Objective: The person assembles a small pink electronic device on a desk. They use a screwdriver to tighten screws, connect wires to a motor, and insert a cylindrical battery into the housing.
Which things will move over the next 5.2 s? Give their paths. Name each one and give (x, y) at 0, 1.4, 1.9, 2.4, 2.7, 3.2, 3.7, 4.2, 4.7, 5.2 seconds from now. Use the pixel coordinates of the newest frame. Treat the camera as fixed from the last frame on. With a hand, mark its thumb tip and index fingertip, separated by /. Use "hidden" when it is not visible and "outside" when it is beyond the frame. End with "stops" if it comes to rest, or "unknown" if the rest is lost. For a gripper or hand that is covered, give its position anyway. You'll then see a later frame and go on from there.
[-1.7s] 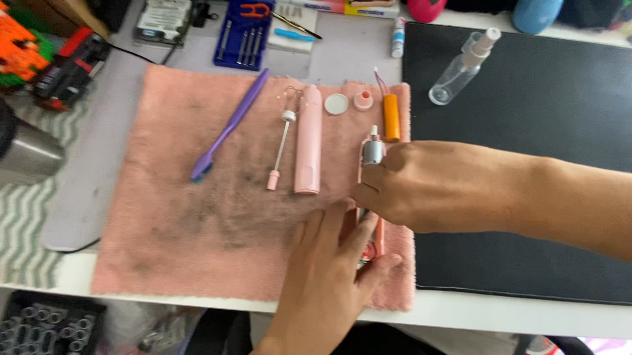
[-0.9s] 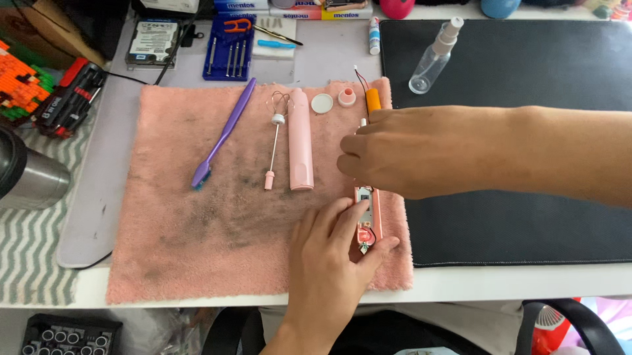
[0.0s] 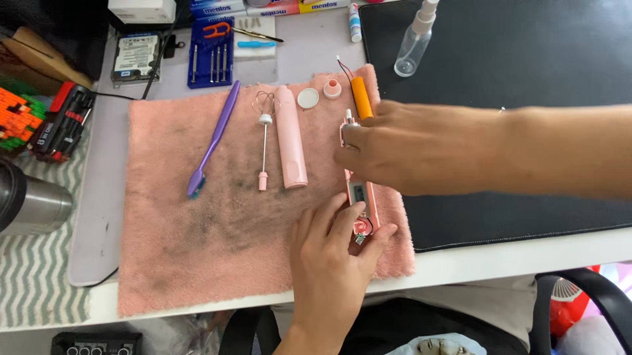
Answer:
pink half housing with motor and circuit board: (357, 181) (355, 186) (355, 182) (354, 183) (354, 177) (357, 177) (366, 176) (349, 181) (324, 169) (309, 188)
silver precision screwdriver with black tip: hidden hidden hidden hidden hidden (355, 167) (475, 143) (425, 169) (393, 196) (376, 206)
left hand: (392, 223)/(361, 209) (394, 228)/(361, 212) (394, 226)/(361, 213) (394, 224)/(361, 213) (396, 226)/(362, 210) (400, 223)/(366, 208) (377, 197)/(336, 157) (352, 194)/(363, 194) (344, 189)/(327, 155) (342, 195)/(319, 160)
right hand: (356, 175)/(371, 164) (378, 152)/(375, 165) (372, 167)/(378, 177) (363, 161)/(376, 154) (373, 165)/(382, 173) (351, 157)/(398, 163) (449, 153)/(447, 164) (414, 179)/(408, 178) (390, 200)/(385, 188) (367, 211)/(367, 200)

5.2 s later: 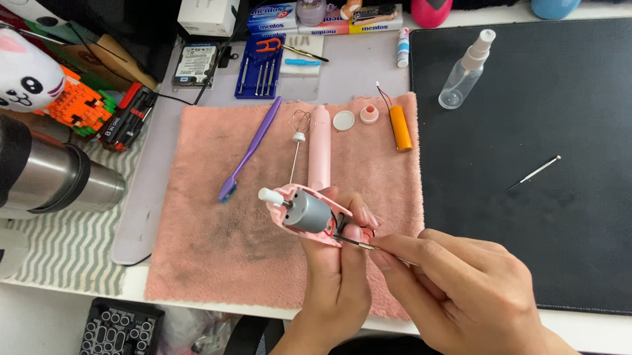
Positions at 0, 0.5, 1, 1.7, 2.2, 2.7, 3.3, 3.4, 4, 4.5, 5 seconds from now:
pink half housing with motor and circuit board: (324, 221) (325, 225) (329, 226) (332, 215) (344, 208) (352, 210) (356, 212) (355, 212) (366, 212) (375, 207) (357, 195)
silver precision screwdriver with black tip: (387, 253) (386, 258) (392, 261) (386, 247) hidden hidden hidden hidden hidden hidden (407, 210)
left hand: (356, 234)/(339, 194) (352, 233)/(308, 186) (351, 233)/(352, 228) (367, 239)/(340, 180) (372, 240)/(341, 177) (378, 239)/(376, 187) (365, 227)/(377, 222) (368, 229)/(378, 211) (384, 242)/(398, 250) (393, 229)/(361, 162) (377, 230)/(346, 164)
right hand: (376, 257)/(379, 245) (373, 259)/(374, 247) (379, 266)/(375, 250) (379, 262)/(415, 283) (392, 238)/(415, 264) (378, 197)/(406, 224) (383, 205)/(383, 212) (388, 199)/(397, 207) (412, 207)/(413, 219) (397, 211)/(423, 233) (394, 219)/(387, 194)

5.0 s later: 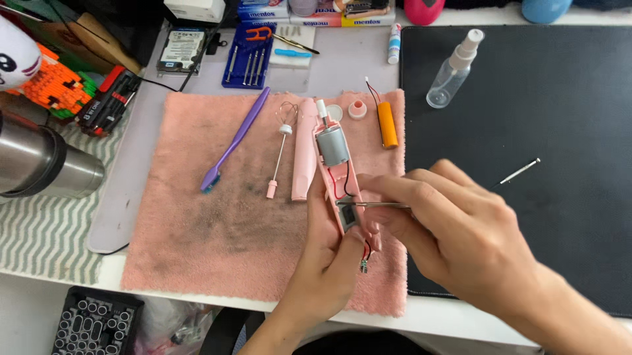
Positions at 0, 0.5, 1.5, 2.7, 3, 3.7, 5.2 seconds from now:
pink half housing with motor and circuit board: (343, 189) (310, 189) (310, 212) (308, 205) (312, 209) (328, 189) (368, 199)
silver precision screwdriver with black tip: (390, 205) (360, 220) (352, 229) (354, 230) (358, 237) (357, 215) (423, 160)
left hand: (361, 225)/(333, 158) (331, 209)/(279, 150) (335, 221)/(317, 177) (331, 215)/(307, 169) (325, 226)/(313, 179) (337, 203)/(322, 143) (380, 239)/(345, 168)
right hand: (376, 214)/(371, 189) (352, 229)/(352, 219) (351, 231)/(408, 259) (353, 239)/(351, 222) (354, 240)/(354, 251) (362, 213)/(383, 234) (408, 171)/(395, 159)

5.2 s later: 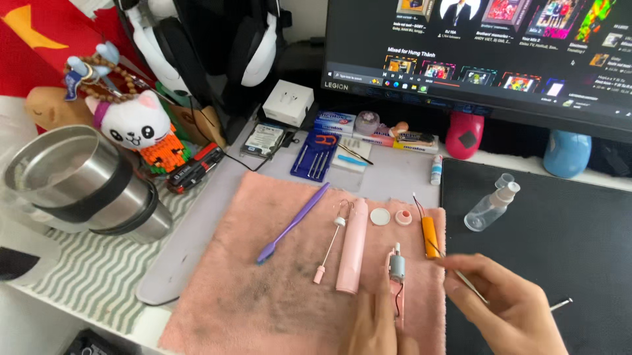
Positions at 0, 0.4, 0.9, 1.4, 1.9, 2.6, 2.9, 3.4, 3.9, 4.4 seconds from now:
pink half housing with motor and circuit board: (396, 299) (393, 303) (391, 307) (387, 308) (392, 315) stops
silver precision screwdriver with black tip: (461, 276) (437, 226) (364, 164) (368, 162) (435, 267) (472, 344) outside outside (462, 340) (455, 339)
left hand: (405, 345)/(379, 264) (404, 324)/(383, 263) (377, 335)/(386, 300) (371, 329)/(386, 306) (374, 302)/(388, 285) (389, 351)/(399, 338) outside/(401, 335) outside/(406, 346) (411, 348)/(414, 326) (416, 343)/(415, 336)
right hand: (447, 284)/(435, 269) (435, 212)/(418, 229) (359, 156)/(359, 165) (365, 153)/(363, 160) (444, 254)/(428, 259) (484, 338)/(462, 339) outside outside (457, 340)/(444, 327) (454, 337)/(437, 331)

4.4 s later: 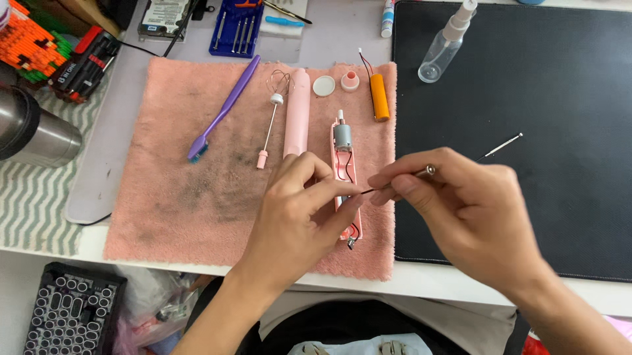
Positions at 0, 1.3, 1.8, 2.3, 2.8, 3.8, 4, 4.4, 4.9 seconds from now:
pink half housing with motor and circuit board: (346, 179) (346, 179) (346, 178) (346, 179) (347, 179) (335, 159) (314, 147) (324, 148) (304, 160)
silver precision screwdriver with black tip: (398, 181) (369, 197) (384, 193) (387, 202) (381, 204) (380, 207) (374, 200) (379, 195) (370, 191)
left hand: (362, 196)/(360, 191) (337, 217)/(350, 203) (341, 192)/(331, 154) (351, 196)/(346, 166) (353, 196)/(342, 164) (338, 179)/(340, 165) (329, 168)/(338, 135) (296, 140)/(339, 138) (285, 172)/(307, 139)
right hand: (396, 179)/(380, 178) (367, 200)/(365, 186) (371, 205)/(404, 201) (368, 213)/(393, 204) (365, 205)/(411, 210) (392, 209)/(385, 214) (371, 209)/(379, 206) (375, 199)/(389, 210) (358, 192)/(377, 221)

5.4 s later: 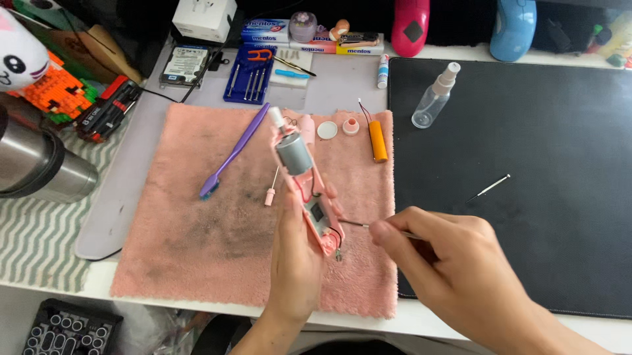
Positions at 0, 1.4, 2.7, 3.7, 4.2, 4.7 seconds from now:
pink half housing with motor and circuit board: (309, 192) (323, 204) (322, 209) (356, 219) (354, 221) (367, 220)
silver precision screwdriver with black tip: (386, 231) (364, 240) (377, 241) (394, 214) (445, 190) (441, 186)
left hand: (290, 193)/(320, 172) (303, 213)/(305, 143) (300, 219)/(330, 182) (336, 204)/(385, 202) (342, 210)/(367, 198) (374, 238)/(389, 204)
right hand: (378, 234)/(384, 246) (359, 239)/(374, 252) (354, 237)/(362, 265) (366, 224)/(367, 222) (443, 192)/(424, 180) (420, 199)/(412, 192)

